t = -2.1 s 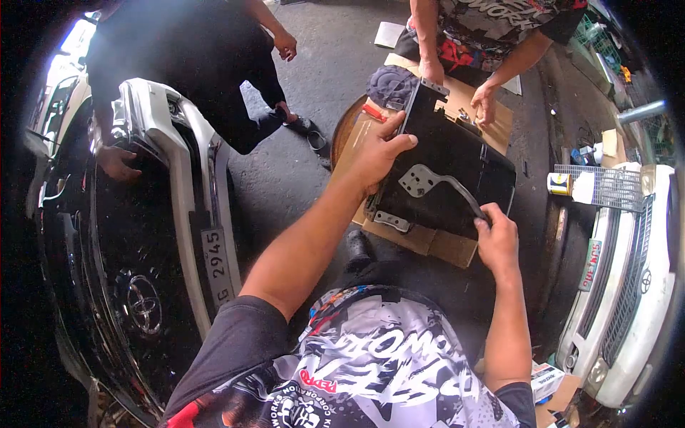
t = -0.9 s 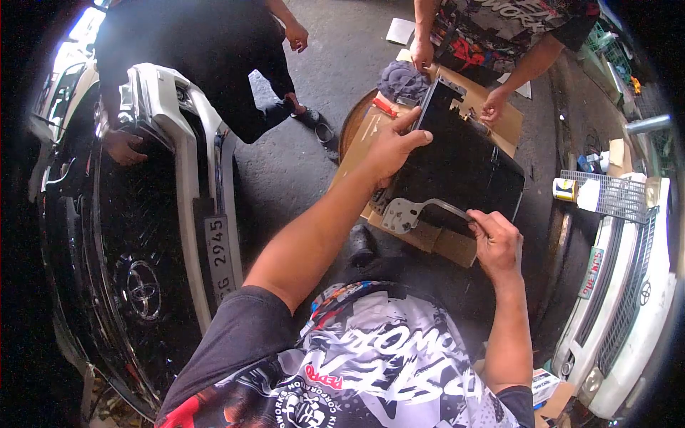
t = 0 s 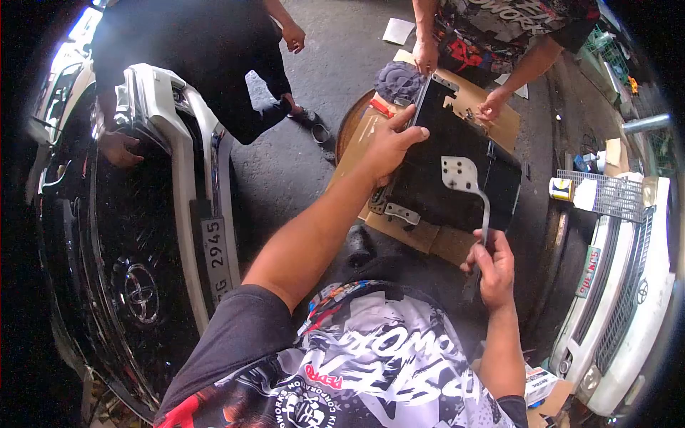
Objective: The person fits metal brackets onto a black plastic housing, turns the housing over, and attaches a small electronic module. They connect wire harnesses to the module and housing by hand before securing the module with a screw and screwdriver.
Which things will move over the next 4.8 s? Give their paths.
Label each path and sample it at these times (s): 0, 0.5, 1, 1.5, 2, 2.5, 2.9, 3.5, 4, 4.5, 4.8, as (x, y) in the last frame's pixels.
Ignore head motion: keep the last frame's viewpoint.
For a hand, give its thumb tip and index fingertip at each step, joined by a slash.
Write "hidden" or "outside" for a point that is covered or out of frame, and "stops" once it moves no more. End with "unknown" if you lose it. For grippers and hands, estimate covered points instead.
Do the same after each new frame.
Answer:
black plastic housing: (452, 169) (451, 166) (450, 163) (449, 160) (449, 162) (444, 159) (445, 151) (446, 145) (458, 159) (423, 160) (445, 185)
bent metal bracket with perforated plate: (476, 190) (467, 188) (476, 180) (480, 180) (478, 184) (537, 237) (519, 178) hidden hidden (484, 175) (484, 175)
left hand: (425, 133)/(418, 110) (422, 129)/(414, 108) (420, 129)/(412, 107) (421, 128)/(413, 107) (420, 129)/(413, 107) (415, 107)/(408, 95) (402, 98)/(405, 98) (402, 99)/(399, 102) (463, 118)/(462, 87) (469, 210)/(468, 165) (500, 232)/(496, 198)
right hand: (478, 246)/(476, 235) (483, 231)/(481, 220) (488, 216)/(488, 212) (492, 214)/(491, 206) (491, 218)/(491, 211) (547, 204)/(543, 196) (522, 194)/(521, 188) (499, 151)/(484, 149) (515, 180)/(491, 176) (469, 198)/(458, 196) (511, 216)/(490, 199)

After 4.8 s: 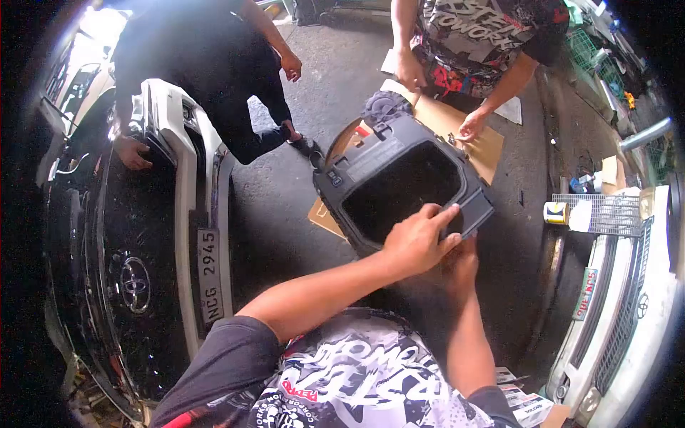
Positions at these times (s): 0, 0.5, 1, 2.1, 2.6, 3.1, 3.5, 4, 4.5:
black plastic housing: (405, 198) (412, 205) (418, 201) (415, 193) (432, 199) (425, 210) (412, 205) (406, 198) (409, 193)
left hand: (457, 239)/(453, 207) (354, 150)/(344, 147) (341, 172)/(334, 167) (403, 190)/(383, 153) (402, 197)/(408, 171) (367, 173)/(360, 175) (362, 173)/(364, 178) (353, 151)/(370, 153) (373, 169)/(377, 154)
right hand: (474, 227)/(455, 212) (449, 248)/(450, 239) (465, 235)/(467, 222) (509, 149)/(513, 113) (507, 195)/(484, 193) (495, 209)/(510, 194) (441, 201)/(476, 185) (460, 216)/(469, 203) (447, 271)/(457, 262)

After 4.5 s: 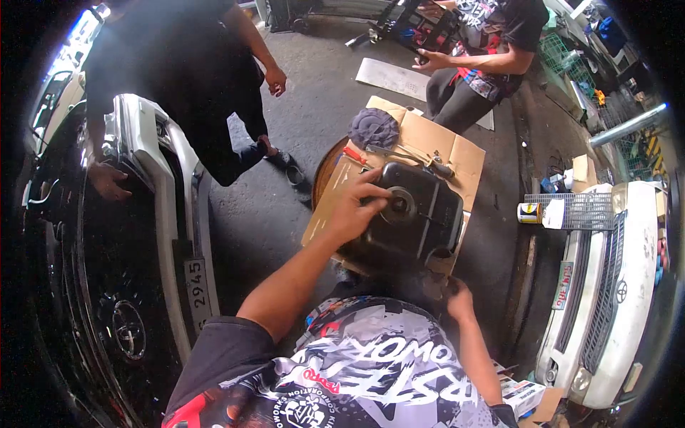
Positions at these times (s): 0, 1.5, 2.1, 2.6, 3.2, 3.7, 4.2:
black slotted mounting frame: (412, 24) (412, 24) (462, 49) (472, 125) (428, 203) (418, 203) (411, 212)
small black electronic module with white label: hidden (425, 142) (463, 128) (459, 201) (405, 277) hidden hidden
left hand: (384, 205)/(387, 190) (316, 253)/(300, 233) (473, 71)/(475, 21) (464, 154)/(493, 123) (420, 269)/(464, 249) (411, 276)/(439, 263) (409, 280)/(433, 266)
right hand: (444, 288)/(452, 277) (454, 287)/(455, 279) (448, 286)/(448, 279) (462, 290)/(458, 275) (434, 291)/(440, 265) (410, 297)/(432, 277) (413, 286)/(435, 270)

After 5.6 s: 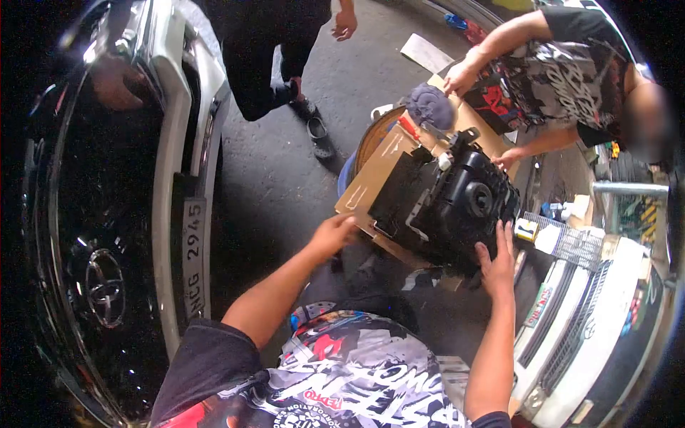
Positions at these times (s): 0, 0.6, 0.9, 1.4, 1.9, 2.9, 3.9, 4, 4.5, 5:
black plastic housing: (437, 209) (424, 207) (421, 200) (422, 202) (429, 201) (430, 203) (441, 235) (443, 234) (451, 279) (451, 279)
black slotted mounting frame: (471, 201) (464, 203) (458, 197) (459, 198) (459, 194) (463, 203) (475, 203) stops
left hand: (353, 220)/(355, 219) (298, 282)/(295, 282) (315, 266)/(313, 264) (306, 278)/(302, 276) (373, 208)/(372, 207) (376, 219)/(374, 217) (384, 228)/(385, 217) (383, 226)/(385, 216) (388, 267)/(387, 254) (405, 290)/(409, 258)
right hand: (479, 244)/(501, 221) (483, 254)/(504, 204) (478, 249)/(507, 189) (482, 250)/(500, 182) (482, 250)/(500, 186) (485, 247)/(499, 185) (508, 240)/(532, 218) (524, 255)/(544, 238) (458, 285)/(475, 269) (461, 279)/(466, 272)

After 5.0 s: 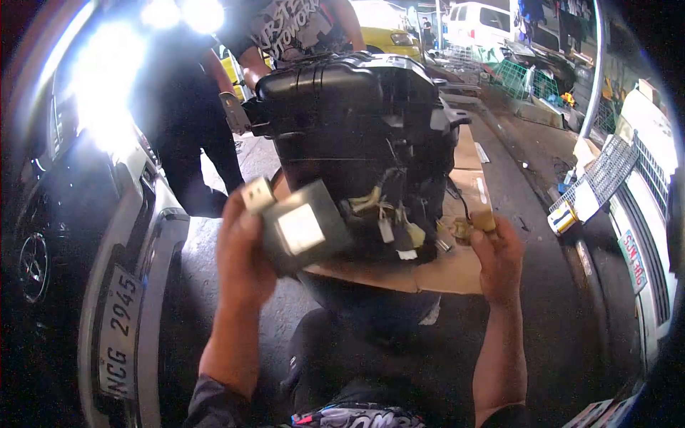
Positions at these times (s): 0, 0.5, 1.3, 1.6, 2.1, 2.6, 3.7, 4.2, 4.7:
small black electronic module with white label: (303, 227) (294, 196) (301, 224) (336, 260) (324, 250) (308, 217) (311, 218) (313, 193) (315, 162)
wire harness with connectors: (387, 214) (375, 209) (386, 215) (390, 216) (394, 209) (383, 215) (390, 216) (386, 197) (387, 171)
left hand: (250, 217)/(264, 183) (260, 170)/(272, 155) (258, 213)/(292, 203) (360, 253)/(352, 219) (364, 229)/(384, 200) (362, 214)/(405, 198) (354, 217)/(381, 213) (358, 192)/(379, 191) (358, 157)/(376, 162)
right hand: (472, 233)/(473, 219) (479, 263)/(494, 240) (392, 244)/(410, 206) (382, 256)/(399, 215) (368, 276)/(361, 242) (400, 277)/(413, 224) (438, 236)/(438, 216) (439, 218)/(420, 196) (424, 174)/(419, 155)

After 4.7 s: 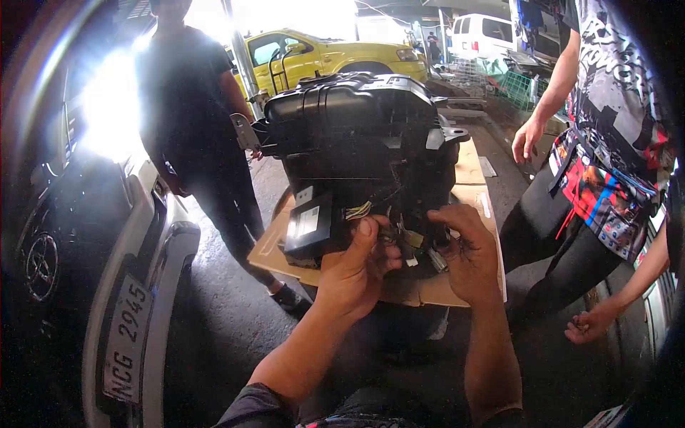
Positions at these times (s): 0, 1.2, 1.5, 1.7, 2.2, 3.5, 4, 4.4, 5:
small black electronic module with white label: (312, 225) (319, 209) (325, 211) (327, 212) (321, 200) (325, 205) (322, 209) (313, 217) (322, 213)
wire harness with connectors: (394, 227) (398, 199) (401, 199) (401, 199) (402, 201) (406, 208) (396, 210) (392, 214) (387, 215)
left hand: (361, 221)/(382, 222) (386, 195)/(383, 196) (391, 197)/(386, 197) (388, 198)/(388, 195) (394, 193)/(386, 182) (407, 219)/(404, 201) (375, 202)/(385, 186) (397, 208)/(396, 197) (392, 206)/(396, 197)
right hand: (434, 237)/(430, 213) (432, 220)/(436, 215) (426, 218)/(437, 224) (424, 217)/(432, 222) (447, 207)/(451, 176) (452, 254)/(458, 233) (428, 250)/(437, 233) (431, 240)/(439, 221) (408, 245)/(414, 225)

